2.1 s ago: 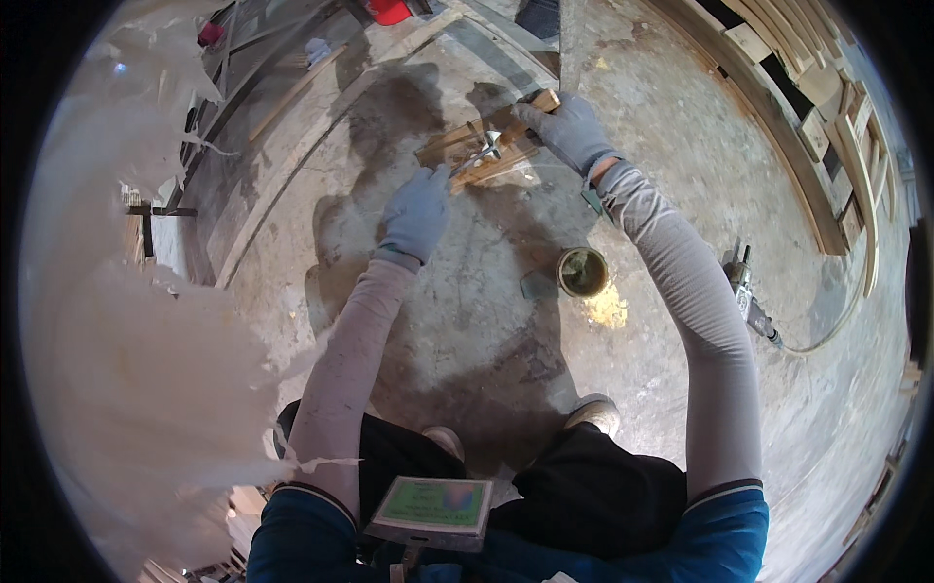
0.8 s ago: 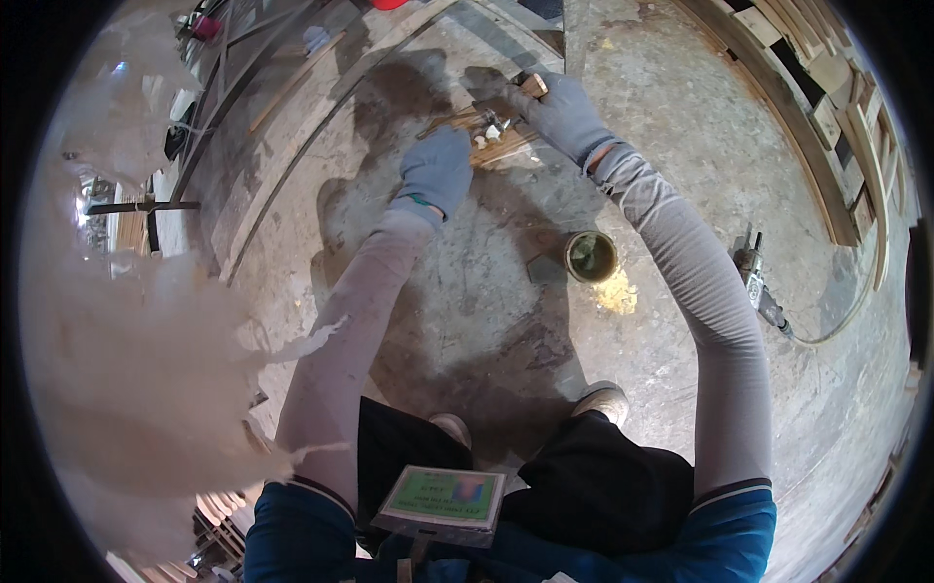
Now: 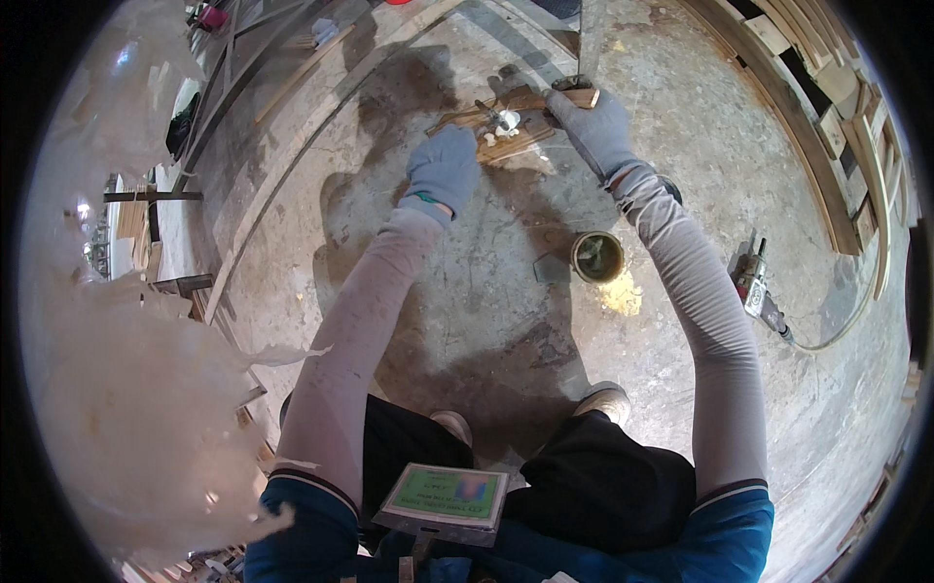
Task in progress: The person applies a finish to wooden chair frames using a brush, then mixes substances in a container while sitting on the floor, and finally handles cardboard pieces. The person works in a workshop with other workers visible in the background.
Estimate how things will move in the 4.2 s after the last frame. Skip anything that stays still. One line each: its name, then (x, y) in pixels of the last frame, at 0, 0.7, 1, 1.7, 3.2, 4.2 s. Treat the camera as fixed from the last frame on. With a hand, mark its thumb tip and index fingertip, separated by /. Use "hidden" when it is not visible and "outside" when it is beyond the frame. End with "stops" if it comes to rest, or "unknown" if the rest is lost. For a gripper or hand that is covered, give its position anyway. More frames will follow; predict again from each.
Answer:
flat wooden stick: (543, 101) (533, 129) (549, 128) (583, 115) (543, 128) (544, 121)
T-shaped metal tool: (477, 124) hidden hidden (467, 133) (465, 140) (461, 140)
left hand: (468, 151)/(463, 145) (475, 148)/(467, 145) (470, 147)/(462, 150) (444, 158)/(438, 146) (444, 169)/(443, 159) (439, 162)/(439, 149)
right hand: (546, 94)/(559, 99) (522, 137)/(542, 125) (549, 123)/(555, 126) (626, 96)/(611, 105) (552, 128)/(553, 131) (552, 118)/(553, 116)

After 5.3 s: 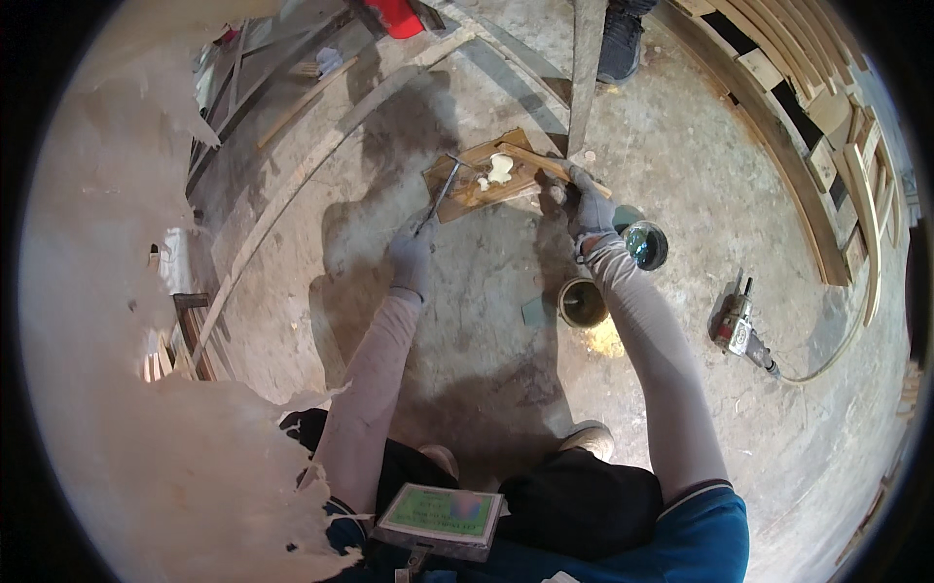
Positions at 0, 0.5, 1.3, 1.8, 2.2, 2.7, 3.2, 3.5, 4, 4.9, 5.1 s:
flat wooden stick: (553, 168) (558, 163) (580, 174) (674, 242) (747, 235) (667, 207) (785, 352) outside hidden hidden hidden
T-shaped metal tool: (441, 194) (450, 201) (449, 208) (458, 227) (458, 227) (458, 227) (458, 227) (458, 227) hidden hidden hidden
yellow-stained cup with green handle: (582, 303) (582, 303) (582, 303) (582, 303) (582, 303) (566, 310) (574, 304) (648, 460) hidden hidden hidden
white and dark blue cup with green handle: (644, 245) (644, 245) (644, 245) (644, 245) (644, 245) (664, 256) (685, 268) (694, 567) outside hidden hidden
left hand: (433, 221)/(431, 211) (444, 227)/(446, 224) (444, 232)/(447, 237) (503, 290)/(490, 263) (547, 328)/(529, 288) (544, 335)/(523, 315) (544, 328)/(533, 313) (551, 405)/(532, 414) outside unknown
right hand: (570, 167)/(565, 162) (583, 170)/(575, 166) (595, 186)/(597, 174) (693, 272)/(697, 265) (742, 244)/(740, 226) (604, 190)/(604, 187) (723, 279)/(726, 275) outside outside unknown

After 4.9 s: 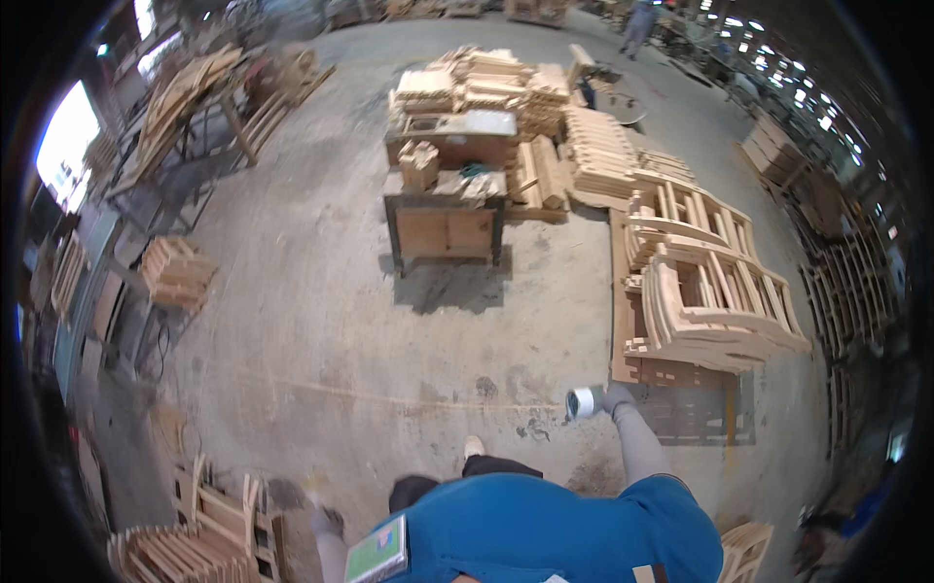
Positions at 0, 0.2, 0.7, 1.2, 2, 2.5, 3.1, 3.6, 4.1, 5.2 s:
flat wooden stick: hidden hidden (514, 214) (486, 152) (444, 80) (431, 126) (434, 130) (434, 130) (434, 130) hidden
yellow-stained cup with green handle: (315, 488) (300, 390) (290, 283) (348, 141) (399, 102) (380, 105) (416, 110) (420, 119) (413, 123) hidden
white and dark blue cup with green handle: (582, 402) (552, 313) (472, 175) (462, 118) stops
left hand: (314, 495)/(320, 501) (299, 412)/(308, 419) (283, 308)/(287, 314) (331, 179)/(335, 186) (382, 146)/(387, 155) (368, 156)/(373, 161) (419, 161)/(421, 166) (421, 174)/(425, 181) (327, 235)/(329, 239) (233, 242)/(238, 243)
right hand: (600, 394)/(607, 392) (573, 312)/(581, 313) (498, 176)/(499, 183) (481, 123)/(481, 127) (455, 66)/(451, 74) (432, 123)/(434, 125) (449, 120)/(452, 121) (444, 131)/(445, 131) (383, 138)/(384, 137) (329, 164)/(330, 164)

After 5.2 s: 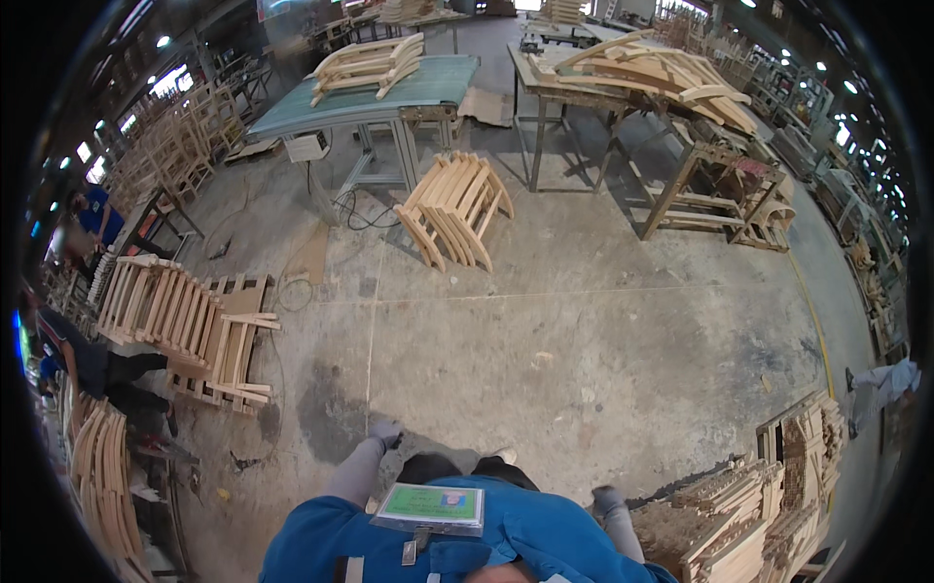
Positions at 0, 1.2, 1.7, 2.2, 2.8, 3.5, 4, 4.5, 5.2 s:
cardboard piece with jagged edge: hidden hidden hidden hidden (845, 424) (845, 424) (837, 435) (839, 420) (817, 378)
left hand: (406, 420)/(407, 428) (694, 269)/(691, 273) (730, 297)/(724, 290) (777, 314)/(773, 312) (818, 360)/(819, 358) (841, 412)/(838, 404) (834, 433)/(831, 434) (834, 420)/(832, 425) (818, 382)/(810, 386)
right hand: (588, 493)/(591, 489) (655, 438)/(648, 446) (768, 403)/(762, 409) (755, 415)/(750, 420) (781, 412)/(777, 414) (806, 370)/(804, 373) (820, 371)/(816, 369) (814, 355)/(809, 354) (776, 322)/(770, 322)

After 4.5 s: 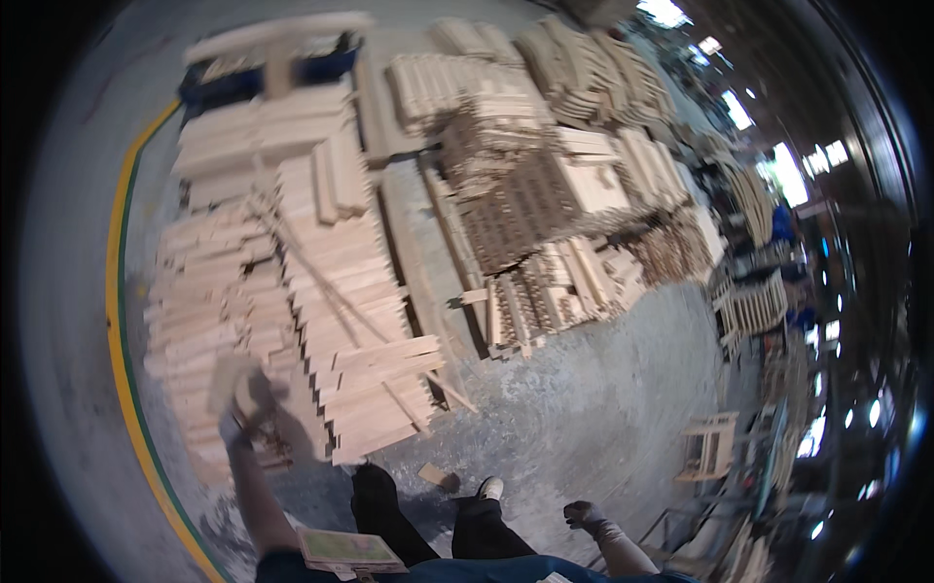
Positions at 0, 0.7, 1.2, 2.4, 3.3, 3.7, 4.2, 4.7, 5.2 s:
cardboard piece with jagged edge: (241, 388) (657, 424) (726, 369) (741, 325) (742, 271) (737, 259) (738, 252) (730, 229) (707, 227)
squarish cardboard piece: hidden hidden (731, 347) (734, 267) (732, 220) (723, 198) (723, 196) (707, 197) (693, 205)
left hand: (250, 393)/(242, 379) (650, 420)/(642, 415) (724, 353)/(716, 353) (732, 265)/(730, 265) (731, 218)/(730, 219) (723, 196)/(722, 198) (724, 196)/(723, 197) (709, 195)/(705, 191) (692, 199)/(690, 197)
right hand: (564, 509)/(562, 508) (641, 490)/(639, 487) (718, 384)/(712, 382) (738, 332)/(736, 335) (742, 276)/(741, 278) (736, 265)/(736, 268) (737, 259)/(736, 261) (730, 236)/(729, 239) (709, 236)/(707, 236)

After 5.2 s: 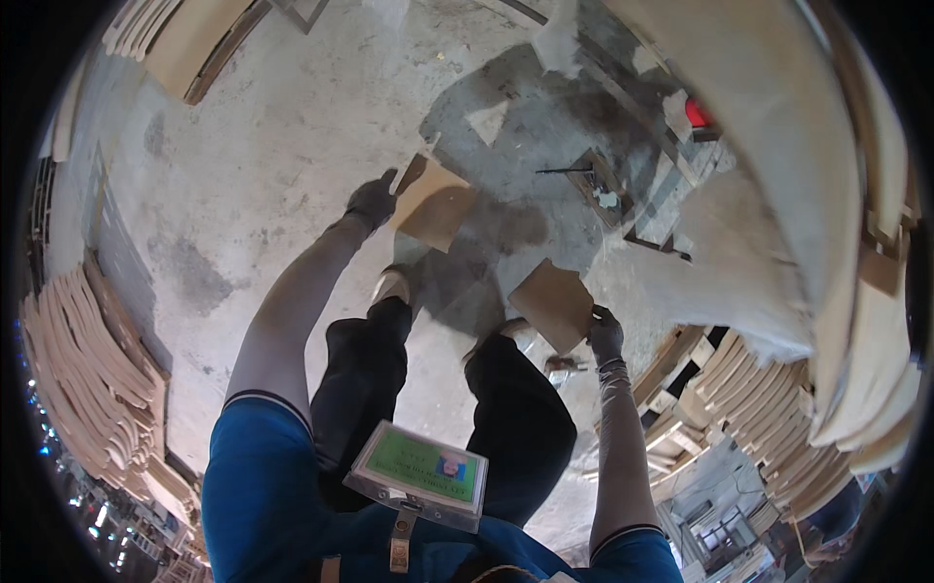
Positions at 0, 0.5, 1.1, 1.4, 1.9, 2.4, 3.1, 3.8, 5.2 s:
T-shaped metal tool: (563, 171) (567, 163) (574, 172) (552, 172) (505, 154) (511, 150) (509, 144) (513, 146) (518, 153)
cardboard piece with jagged edge: (553, 303) (554, 247) (569, 255) (582, 244) (598, 186) (604, 190) (595, 183) (590, 193) (599, 193)
squarish cardboard piece: (430, 201) (478, 198) stops
left hand: (394, 194)/(394, 171) (541, 170)/(544, 158) (553, 187)/(553, 181) (531, 186)/(532, 181) (492, 171)/(492, 174) (492, 169)/(492, 171) (490, 164)/(491, 165) (494, 165)/(495, 166) (503, 169)/(502, 170)
right hand: (589, 316)/(588, 304) (592, 255)/(588, 248) (602, 274)/(600, 266) (611, 271)/(608, 262) (638, 206)/(641, 200) (605, 207)/(623, 212) (603, 213)/(601, 215) (610, 222)/(615, 221) (597, 193)/(610, 188)

